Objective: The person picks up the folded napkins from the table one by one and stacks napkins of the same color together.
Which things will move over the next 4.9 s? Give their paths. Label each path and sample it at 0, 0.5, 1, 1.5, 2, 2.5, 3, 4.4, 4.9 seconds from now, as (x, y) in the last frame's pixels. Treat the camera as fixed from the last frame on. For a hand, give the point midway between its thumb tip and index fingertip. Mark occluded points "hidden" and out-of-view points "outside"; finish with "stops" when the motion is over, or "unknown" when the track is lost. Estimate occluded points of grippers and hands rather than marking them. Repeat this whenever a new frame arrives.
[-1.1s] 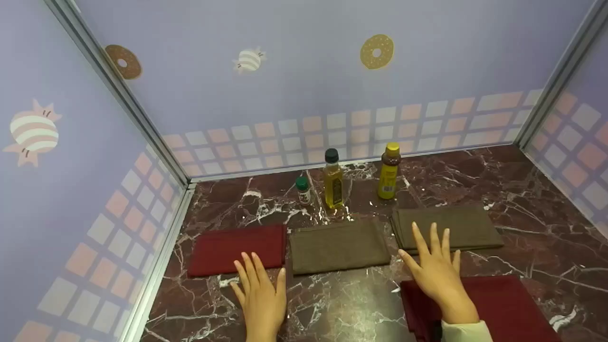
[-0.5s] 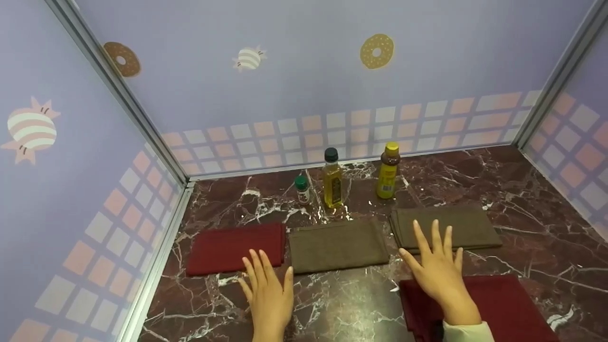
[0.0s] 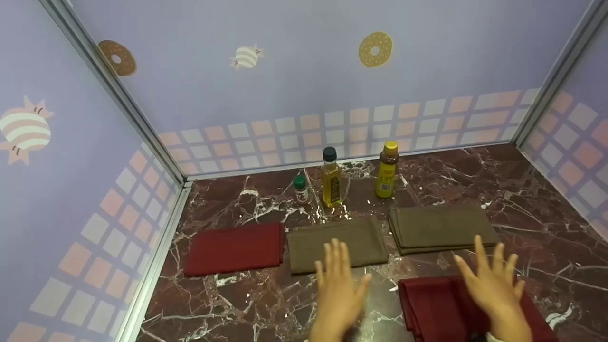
folded dark red napkin: (470, 312) (470, 312) (470, 308) (472, 310) (451, 302) (384, 275) (320, 259) (238, 251) (235, 251)
left hand: (351, 252) (410, 275) (410, 286) (409, 286) (391, 275) (325, 249) (270, 247) (191, 242) (189, 250)
right hand: (465, 242) (513, 272) (516, 284) (518, 290) (497, 276) (426, 258) (361, 238) (271, 244) (267, 251)

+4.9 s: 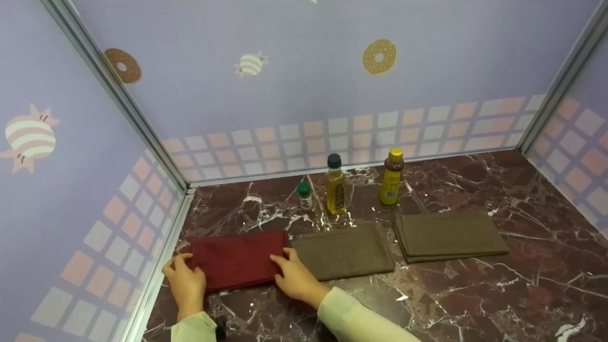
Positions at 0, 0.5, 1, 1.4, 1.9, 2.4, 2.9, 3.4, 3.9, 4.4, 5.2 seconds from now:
folded olive green napkin: (343, 252) (343, 252) (343, 252) (343, 252) (343, 252) (343, 252) (342, 252) (344, 251) (379, 236) (430, 228) (447, 231)
left hand: (192, 258) (193, 265) (196, 262) (234, 248) (289, 252) (301, 257) (302, 257) (307, 258) (342, 244) (389, 234) (410, 237)
right hand: (271, 259) (271, 266) (275, 262) (310, 244) (354, 236) (368, 242) (368, 241) (377, 244) (414, 226) (469, 214) (489, 223)

